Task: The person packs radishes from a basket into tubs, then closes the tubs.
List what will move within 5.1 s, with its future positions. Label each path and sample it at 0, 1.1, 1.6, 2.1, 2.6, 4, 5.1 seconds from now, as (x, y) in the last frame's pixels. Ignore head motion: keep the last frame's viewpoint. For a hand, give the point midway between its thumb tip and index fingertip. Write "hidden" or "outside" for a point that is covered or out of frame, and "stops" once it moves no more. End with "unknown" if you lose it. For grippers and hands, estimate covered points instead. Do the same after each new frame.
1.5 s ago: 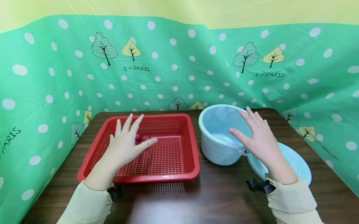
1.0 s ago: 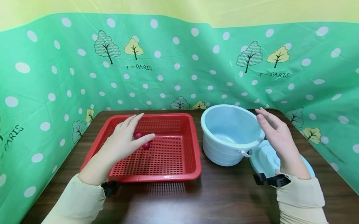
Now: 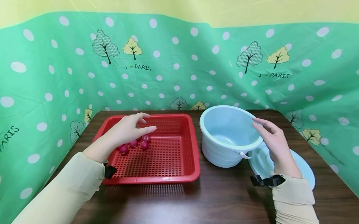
red radish: (145, 145) (145, 145) (145, 144) (145, 144) (146, 146) (165, 132) (207, 124)
left hand: (157, 123) (154, 138) (151, 144) (151, 146) (152, 149) (172, 135) (210, 122)

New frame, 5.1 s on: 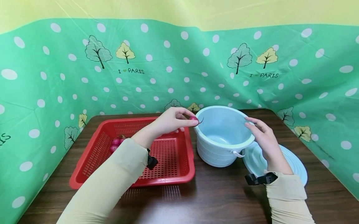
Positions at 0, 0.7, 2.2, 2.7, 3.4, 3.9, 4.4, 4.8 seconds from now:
red radish: (194, 121) (209, 119) (226, 141) stops
left hand: (202, 121) (217, 120) (218, 122) (217, 121) (183, 108) (162, 116) (149, 125) (147, 134)

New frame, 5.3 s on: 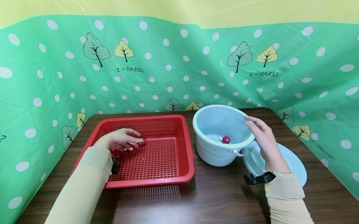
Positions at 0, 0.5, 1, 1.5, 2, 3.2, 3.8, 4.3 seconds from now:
red radish: (141, 143) (141, 141) (142, 141) (142, 139) (142, 133) (158, 127) (163, 127) (170, 126)
left hand: (145, 138) (147, 141) (151, 144) (151, 140) (152, 134) (167, 129) (173, 127) (181, 127)

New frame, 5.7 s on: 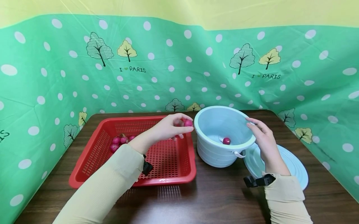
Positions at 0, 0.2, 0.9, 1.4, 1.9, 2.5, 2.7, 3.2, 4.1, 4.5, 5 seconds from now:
red radish: (188, 124) (191, 121) (201, 116) (207, 118) (209, 119) (209, 119) (209, 119) (211, 120) hidden hidden hidden
left hand: (198, 125) (201, 124) (211, 118) (217, 120) (219, 121) (219, 121) (219, 122) (218, 121) (214, 123) (201, 123) (186, 126)

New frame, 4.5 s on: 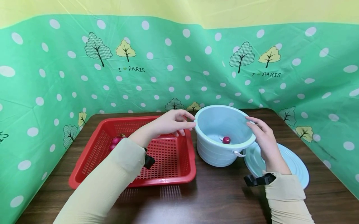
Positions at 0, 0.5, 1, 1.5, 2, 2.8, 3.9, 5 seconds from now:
left hand: (200, 123) (185, 126) (177, 131) (173, 134) (172, 140) (169, 143) (155, 139) (139, 131)

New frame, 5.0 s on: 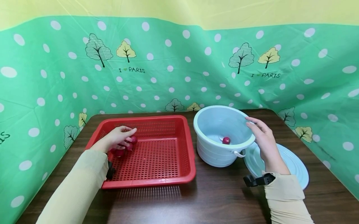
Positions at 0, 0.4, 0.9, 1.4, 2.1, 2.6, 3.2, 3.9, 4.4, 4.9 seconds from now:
red radish: (134, 139) (133, 139) (135, 140) (140, 140) (141, 142) (141, 143) (142, 145) (150, 143) (155, 138) (161, 134)
left hand: (139, 131) (138, 135) (139, 140) (144, 141) (145, 142) (146, 143) (149, 149) (157, 146) (162, 141) (168, 137)

